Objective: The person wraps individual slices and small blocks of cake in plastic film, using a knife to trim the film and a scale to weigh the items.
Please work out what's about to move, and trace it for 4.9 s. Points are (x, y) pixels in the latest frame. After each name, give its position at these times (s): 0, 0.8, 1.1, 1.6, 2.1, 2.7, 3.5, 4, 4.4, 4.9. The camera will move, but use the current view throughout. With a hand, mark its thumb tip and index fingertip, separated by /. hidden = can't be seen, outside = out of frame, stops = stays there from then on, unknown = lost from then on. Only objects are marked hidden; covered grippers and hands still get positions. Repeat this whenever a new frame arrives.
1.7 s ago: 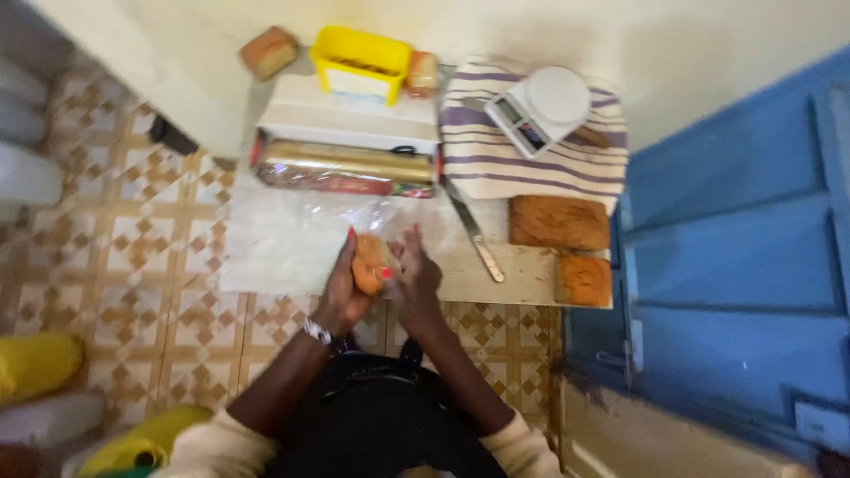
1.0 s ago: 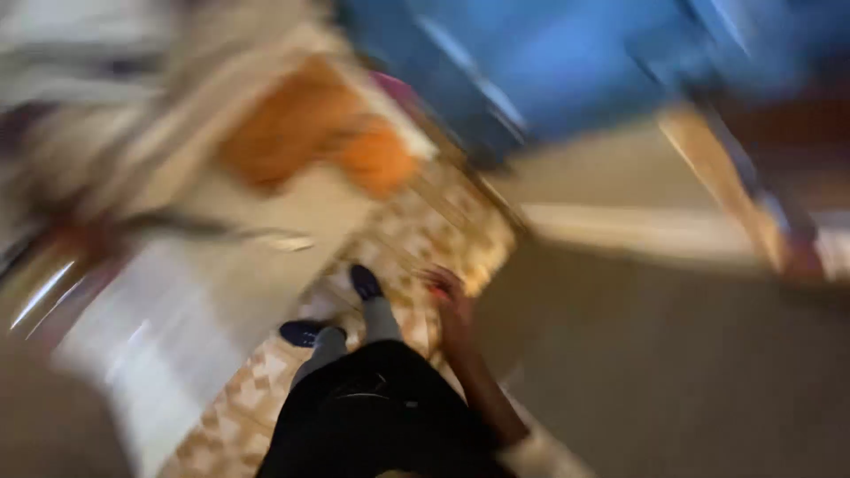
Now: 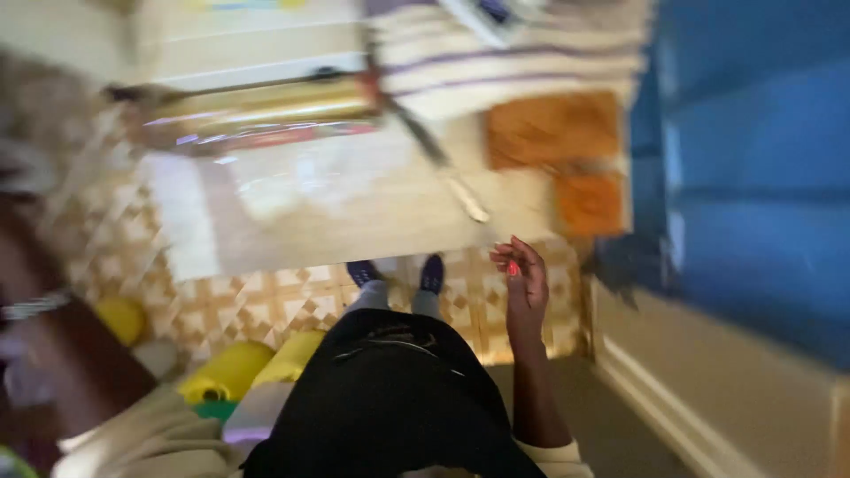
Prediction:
clear cling film: (286, 173) (264, 158) (263, 167) (255, 180) (255, 190) (262, 195) (265, 196) (236, 120) (243, 76) (189, 17)
right hand: (511, 265)/(512, 240) (373, 145)/(362, 134) (372, 174)/(370, 171) (360, 187)/(358, 186) (358, 198)/(352, 203) (373, 213)/(364, 222) (401, 203)/(398, 220) (393, 77)/(393, 89) (385, 21)/(392, 33) outside

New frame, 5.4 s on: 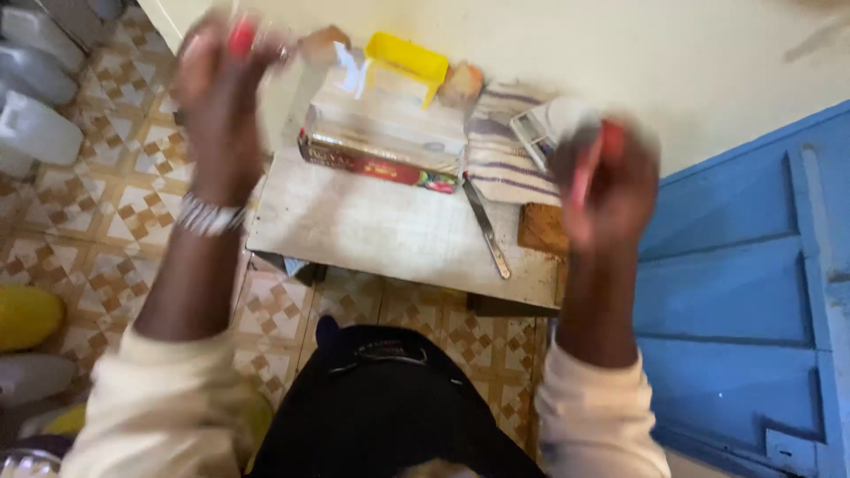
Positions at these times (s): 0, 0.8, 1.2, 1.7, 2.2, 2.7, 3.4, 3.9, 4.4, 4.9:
thick golden cake slice: (577, 287) (577, 287) (577, 287) (593, 284) (583, 286) (586, 313) (366, 261) (360, 249) stops
clear cling film: (405, 113) (373, 227) (374, 225) (374, 225) (374, 225) (374, 225) (360, 224) (368, 217) (360, 215) (367, 222)
left hand: (259, 55)/(259, 60) (290, 345)/(293, 348) (360, 363)/(351, 366) (577, 313)/(604, 262) (486, 303)/(479, 269) (289, 278)/(273, 262) (306, 287)/(303, 264) (316, 285)/(305, 286) (321, 275)/(299, 280) (335, 274)/(308, 286)
right hand: (594, 165)/(592, 167) (403, 377)/(403, 377) (462, 355)/(460, 345) (605, 317)/(633, 277) (599, 312)/(605, 267) (566, 332)/(615, 294) (340, 262)/(399, 250) (336, 249)/(390, 248) (349, 256)/(404, 255) (412, 310)/(444, 294)

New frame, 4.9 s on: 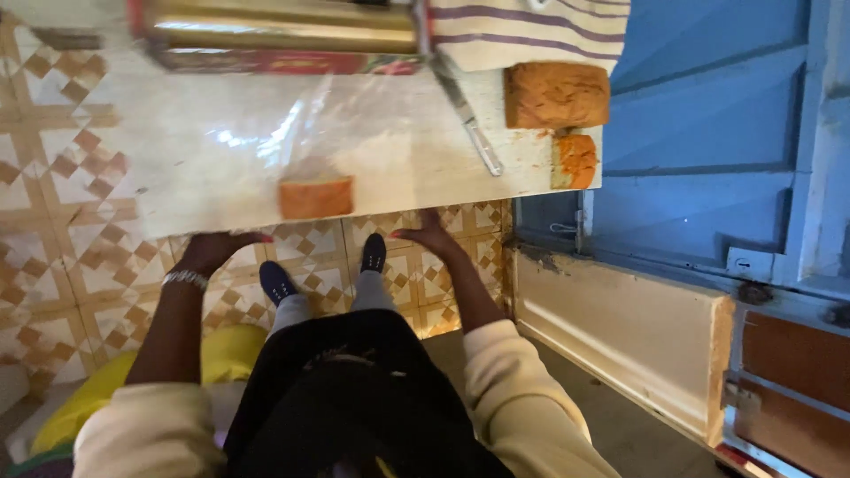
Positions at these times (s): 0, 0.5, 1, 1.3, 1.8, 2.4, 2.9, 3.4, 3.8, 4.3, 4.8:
thick golden cake slice: (316, 198) (316, 198) (316, 198) (316, 198) (325, 212) (325, 221) (339, 224) (333, 228) (317, 215) (302, 197) (304, 201)
clear cling film: (299, 143) (302, 148) (317, 168) (311, 129) (309, 139) (303, 140) (300, 136) (310, 140) (301, 137) (304, 132) (344, 109)
left hand: (284, 230)/(252, 245) (285, 267)/(288, 263) (247, 304)/(274, 313) (235, 169)/(242, 148) (283, 210)/(295, 195) (237, 219)/(253, 196) (355, 254)/(339, 197) (325, 246)/(337, 205) (335, 247)/(299, 192) (325, 213)/(278, 186) (315, 227)/(277, 182)
right hand: (392, 239)/(420, 201) (379, 260)/(375, 260) (416, 265)/(411, 272) (413, 143)/(402, 149) (393, 186)/(386, 187) (397, 195)/(382, 186) (393, 195)/(379, 186) (413, 207)/(400, 196) (354, 204)/(354, 170) (339, 195)/(344, 182) (362, 189)/(357, 175)

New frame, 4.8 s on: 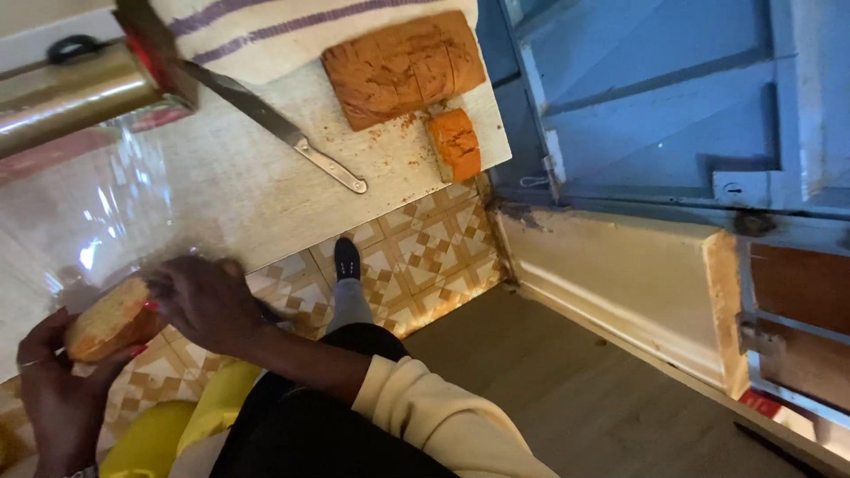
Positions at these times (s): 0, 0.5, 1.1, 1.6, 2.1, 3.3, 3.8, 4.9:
thick golden cake slice: (114, 320) (106, 310) (109, 303) (121, 301) (126, 305) (133, 300) (121, 312) (121, 312)
knife with pale handle: (283, 130) (283, 130) (283, 130) (283, 130) (283, 130) (282, 129) (304, 129) (80, 268)
clear cling film: (86, 219) (88, 207) (69, 222) (74, 218) (77, 220) (39, 233) (81, 243) (81, 243)
left hand: (136, 347)/(64, 316) (104, 329)/(59, 312) (110, 302)/(48, 315) (101, 305)/(56, 314) (80, 318)/(71, 323) (161, 319)/(86, 265) (120, 339)/(56, 315) (100, 357)/(74, 346)
right hand: (157, 299)/(155, 277) (146, 294)/(152, 275) (173, 294)/(179, 246) (191, 298)/(166, 264) (181, 315)/(166, 265) (299, 185)/(301, 145) (345, 187)/(326, 143) (117, 265)/(100, 264)

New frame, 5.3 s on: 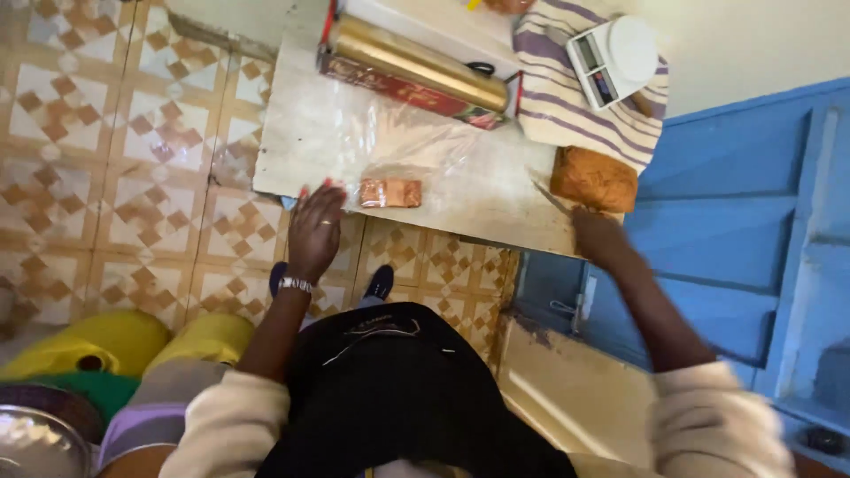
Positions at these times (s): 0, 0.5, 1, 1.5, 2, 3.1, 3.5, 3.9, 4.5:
thick golden cake slice: (390, 194) (390, 194) (386, 190) (404, 210) (457, 228) (468, 216) (422, 204) (432, 203) (430, 212)
knife with pale handle: (558, 203) (502, 176) stops
clear cling film: (405, 149) (405, 149) (391, 144) (409, 152) (437, 163) (439, 147) (399, 131) (408, 127) (412, 127)
left hand: (340, 211)/(345, 193) (383, 234)/(351, 197) (370, 224)/(353, 187) (371, 233)/(354, 205) (431, 221)/(424, 193) (459, 200)/(454, 187) (408, 177)/(415, 172) (411, 175)/(429, 190) (396, 191)/(399, 166)
right hand: (579, 224)/(570, 208) (464, 196)/(500, 163) (384, 224)/(417, 183) (422, 219)/(445, 194) (458, 239)/(488, 218) (485, 235)/(500, 206) (463, 192)/(454, 184) (434, 178)/(426, 173) (481, 279)/(515, 220)

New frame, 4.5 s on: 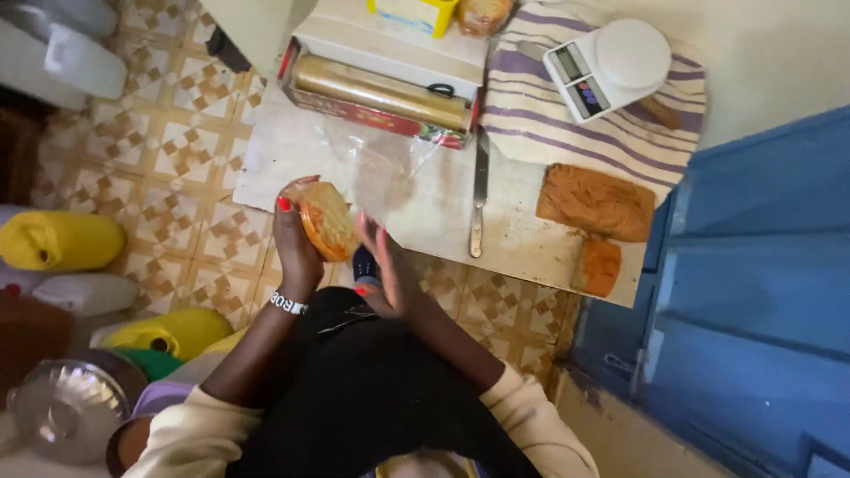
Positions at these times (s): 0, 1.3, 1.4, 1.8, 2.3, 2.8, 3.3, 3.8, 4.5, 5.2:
thick golden cake slice: (327, 220) (649, 23) (638, 21) (637, 35) (637, 35) (637, 35) (637, 35) (637, 35) (637, 35) hidden
clear cling film: (379, 157) (379, 157) (379, 157) (368, 147) (358, 149) (359, 159) (365, 89) (343, 47) (349, 244) (352, 189)
left hand: (276, 196)/(305, 177) (233, 198)/(243, 187) (219, 185)/(223, 176) (297, 109)/(287, 108) (294, 138)/(292, 139) (287, 147)/(285, 150) (275, 43)/(270, 47) outside (233, 309)/(232, 305) (309, 260)/(295, 253)
right hand: (350, 287)/(380, 228) (626, 42)/(676, 6) (628, 33)/outside (514, 155)/(516, 162) (419, 151)/(410, 149) (410, 188)/(413, 197) (444, 71)/(442, 97) (461, 21)/(461, 34) (387, 348)/(394, 360) (418, 303)/(428, 293)

